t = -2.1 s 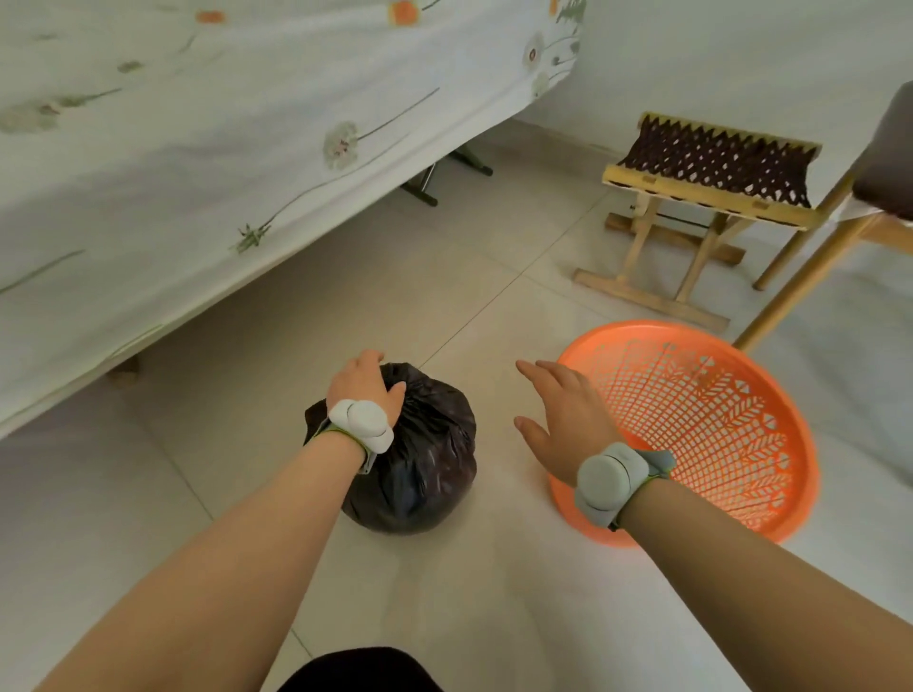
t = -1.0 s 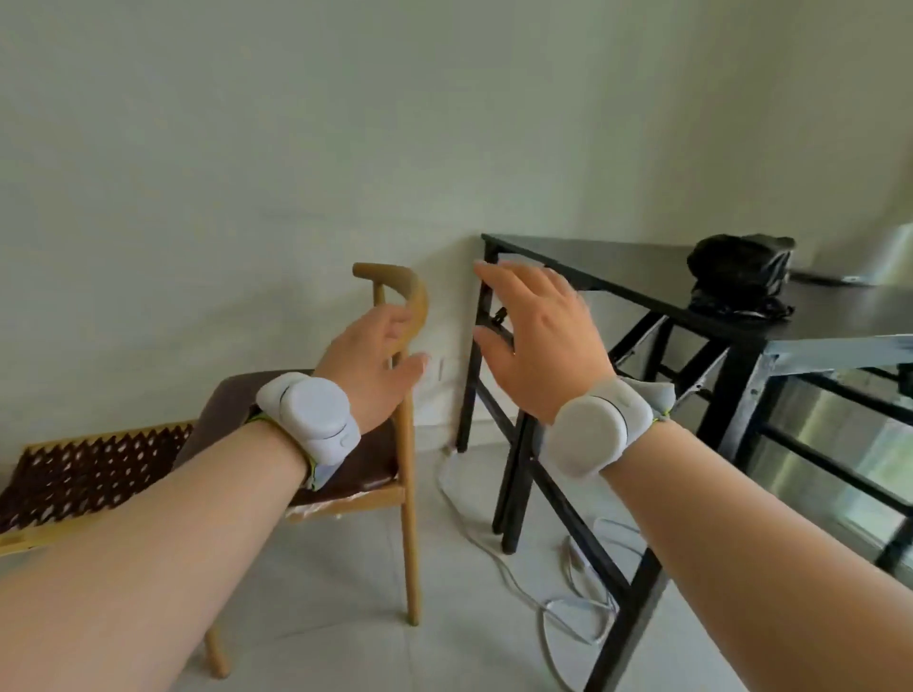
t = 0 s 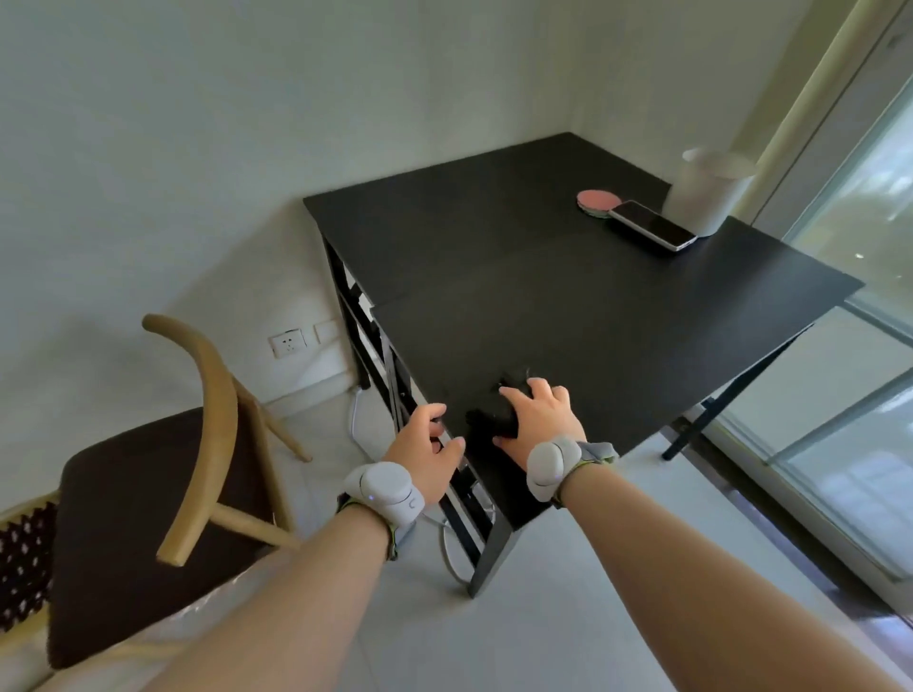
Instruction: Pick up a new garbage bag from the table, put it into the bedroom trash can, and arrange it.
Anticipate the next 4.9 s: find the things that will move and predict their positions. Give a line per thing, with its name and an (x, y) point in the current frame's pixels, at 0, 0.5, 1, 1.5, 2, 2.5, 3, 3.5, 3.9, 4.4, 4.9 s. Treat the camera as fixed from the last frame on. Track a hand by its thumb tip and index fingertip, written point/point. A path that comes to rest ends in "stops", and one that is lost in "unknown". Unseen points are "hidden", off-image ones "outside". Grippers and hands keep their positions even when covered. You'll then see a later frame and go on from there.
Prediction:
empty black garbage bag: (502, 411) (527, 433) (435, 453) outside hidden hidden hidden hidden hidden hidden hidden
roll of black garbage bags: hidden hidden (320, 443) outside hidden hidden hidden hidden hidden hidden hidden
left hand: (460, 436)/(444, 403) (487, 447)/(485, 442) (364, 484)/(363, 463) outside unknown
right hand: (493, 437)/(502, 384) (521, 435)/(520, 413) (440, 434)/(426, 434) outside unknown

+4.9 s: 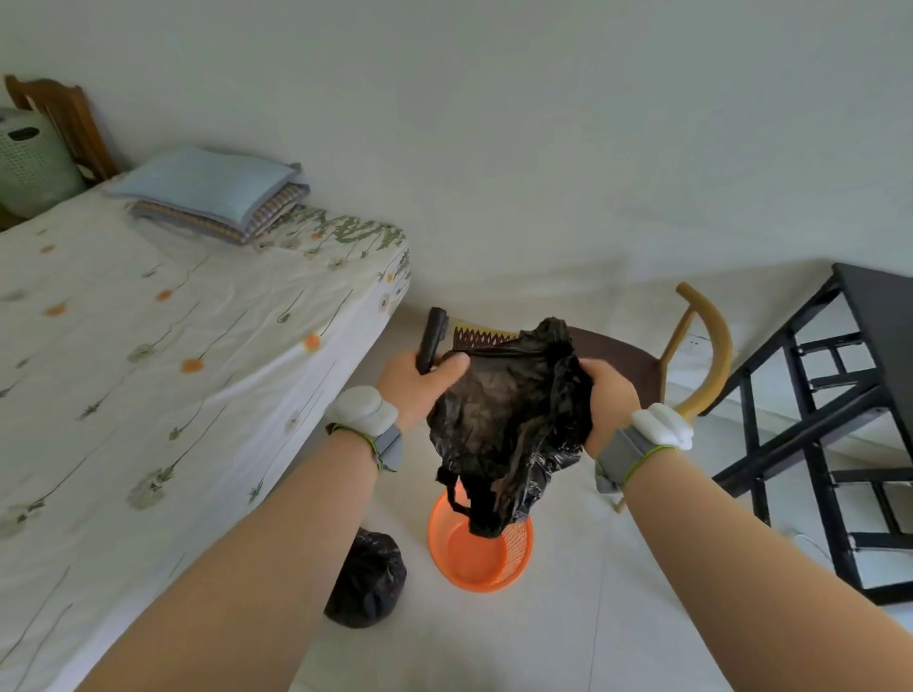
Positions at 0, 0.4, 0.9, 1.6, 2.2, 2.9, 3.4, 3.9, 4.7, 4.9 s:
empty black garbage bag: (509, 421) (509, 443) (526, 467) (501, 539) (482, 537) (473, 544) (470, 546) (472, 549) (490, 524) (486, 526)
roll of black garbage bags: (431, 341) (460, 357) (464, 423) (442, 494) (441, 500) (441, 496) (430, 499) (427, 498) (484, 502) (484, 527)
left hand: (462, 359)/(447, 375) (457, 379)/(458, 376) (461, 434)/(456, 443) (453, 503)/(450, 513) (439, 509)/(439, 517) (444, 510)/(447, 506) (438, 508)/(434, 511) (431, 507)/(427, 513) (482, 507)/(476, 512) (488, 537)/(482, 539)
right hand: (568, 359)/(548, 361) (553, 402)/(561, 350) (544, 433)/(549, 429) (515, 493)/(515, 495) (504, 503)/(497, 497) (503, 504)/(503, 507) (501, 503)/(502, 505) (507, 520)/(506, 518) (520, 511)/(518, 501) (525, 522)/(523, 516)

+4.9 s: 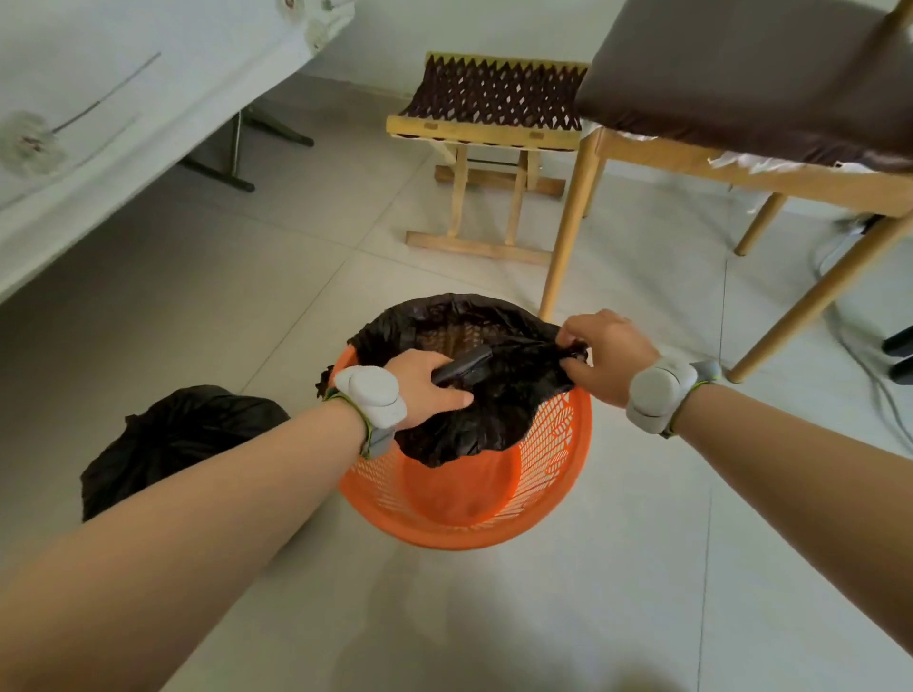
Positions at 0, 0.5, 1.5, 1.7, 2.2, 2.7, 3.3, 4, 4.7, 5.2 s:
orange plastic trash basket: (461, 435) (461, 435) (426, 366) (425, 367) (423, 361) (426, 360) (424, 357) (416, 347) (424, 361) (403, 362)
empty black garbage bag: (471, 374) (479, 377) (459, 327) (458, 331) (441, 339) (437, 350) (432, 341) (421, 334) (420, 349) (397, 353)
roll of black garbage bags: (461, 367) (479, 447) (473, 375) (463, 396) (387, 426) (325, 423) (299, 327) (280, 279) (297, 359) (256, 340)
left hand: (472, 392)/(455, 394) (483, 475)/(472, 458) (459, 389)/(470, 342) (446, 396)/(441, 391) (375, 434)/(377, 420) (313, 430)/(314, 426) (317, 334)/(306, 362) (290, 299)/(287, 309) (319, 372)/(333, 372) (271, 330)/(284, 365)
right hand: (565, 359)/(559, 348) (569, 465)/(587, 439) (534, 423)/(536, 425) (524, 443)/(539, 439) (472, 433)/(476, 428) (456, 470)/(462, 459) (375, 397)/(379, 381) (344, 430)/(356, 414) (339, 441)/(354, 445) (383, 469)/(382, 439)

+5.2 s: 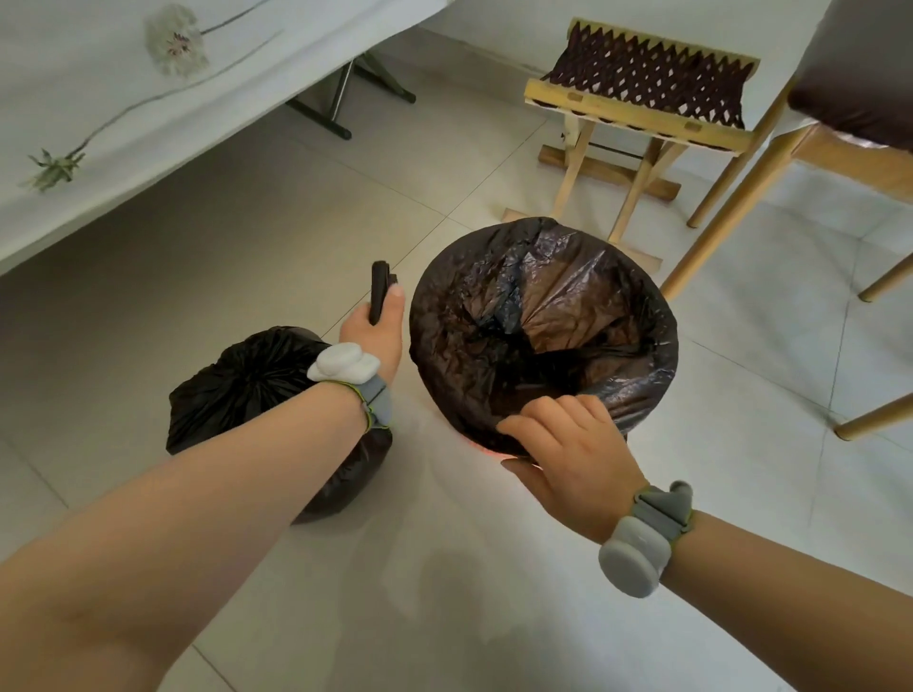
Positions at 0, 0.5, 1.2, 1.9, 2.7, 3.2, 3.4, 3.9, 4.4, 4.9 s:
orange plastic trash basket: (539, 345) (562, 354) (566, 362) (567, 361) (567, 361) (567, 361) (567, 361) (568, 299) (559, 250) (559, 250)
empty black garbage bag: (542, 335) (572, 343) (583, 348) (582, 361) (564, 357) (554, 359) (565, 353) (563, 278) (587, 234) (587, 234)
roll of black garbage bags: (379, 291) (424, 314) (446, 333) (423, 280) (547, 361) (537, 376) (528, 357) (470, 309) (370, 379) (352, 415)
left hand: (400, 283)/(398, 322) (447, 330)/(437, 345) (481, 345)/(445, 368) (429, 295)/(437, 304) (529, 363)/(514, 355) (508, 372)/(500, 369) (506, 356)/(508, 337) (457, 318)/(456, 308) (377, 401)/(365, 406) (266, 393)/(230, 358)
right hand: (506, 457)/(507, 424) (622, 440)/(623, 416) (682, 447)/(682, 470) (744, 371)/(739, 346) (605, 381)/(603, 369) (604, 370)/(610, 361) (578, 422)/(565, 374) (573, 360)/(575, 352) (368, 386)/(366, 386) (335, 401)/(332, 410)

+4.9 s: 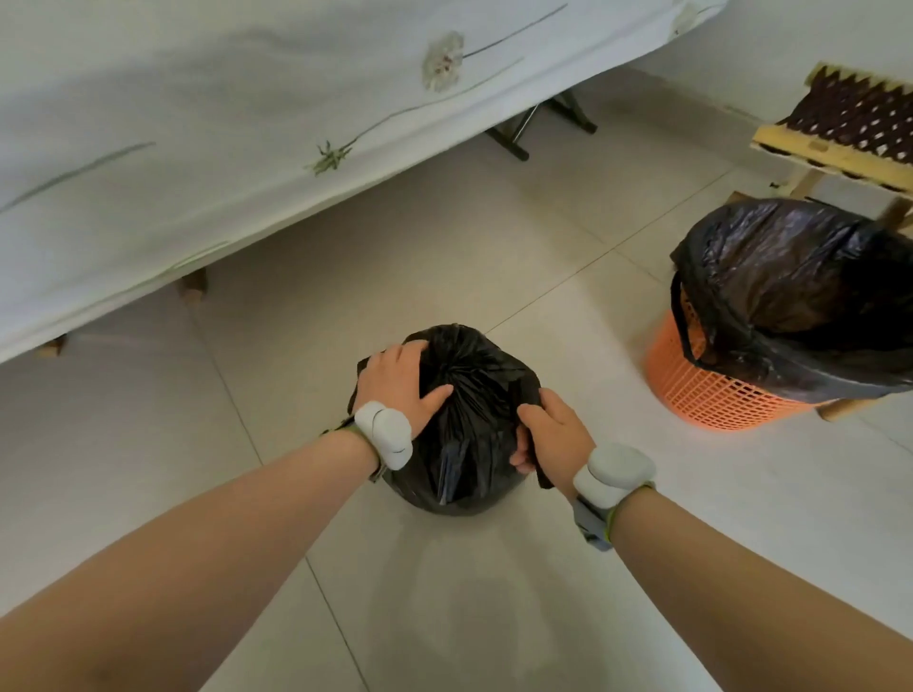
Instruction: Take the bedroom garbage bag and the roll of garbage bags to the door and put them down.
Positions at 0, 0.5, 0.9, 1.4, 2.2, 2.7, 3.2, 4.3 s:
full tied black garbage bag: (454, 421) (450, 404) (160, 18) hidden hidden hidden hidden hidden
roll of black garbage bags: (536, 428) (557, 388) outside hidden hidden hidden hidden hidden
left hand: (449, 383)/(422, 344) (434, 358)/(423, 355) outside unknown
right hand: (522, 410)/(519, 418) (542, 403)/(547, 406) outside unknown

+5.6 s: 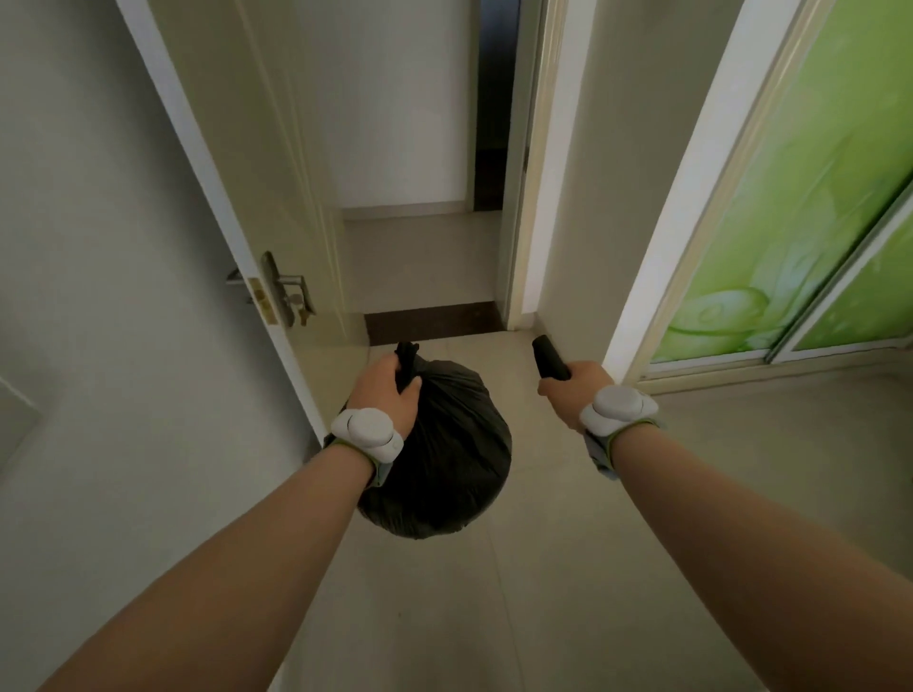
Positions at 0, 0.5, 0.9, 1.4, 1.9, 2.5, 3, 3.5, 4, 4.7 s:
full tied black garbage bag: (435, 447) (445, 287) (438, 226) (412, 173) (424, 143) (414, 118) (450, 107) (488, 100) (537, 93) (598, 88)
roll of black garbage bags: (551, 360) (534, 229) (495, 185) (462, 146) (462, 119) (452, 97) (486, 90) (519, 84) (566, 89) (631, 81)
left hand: (418, 373)/(409, 369) (434, 238)/(426, 242) (422, 190)/(416, 196) (408, 148)/(404, 153) (414, 121)/(409, 124) (413, 100)/(410, 102) (450, 91)/(447, 93) (495, 84)/(492, 86) (545, 80)/(546, 82) (608, 75)/(610, 76)
right hand: (541, 383)/(550, 396) (529, 246)/(534, 251) (488, 195)/(494, 199) (461, 140)/(465, 149) (462, 116)/(462, 126) (448, 100)/(452, 103) (484, 95)/(484, 94) (517, 90)/(515, 88) (562, 93)/(559, 95) (627, 85)/(624, 86)

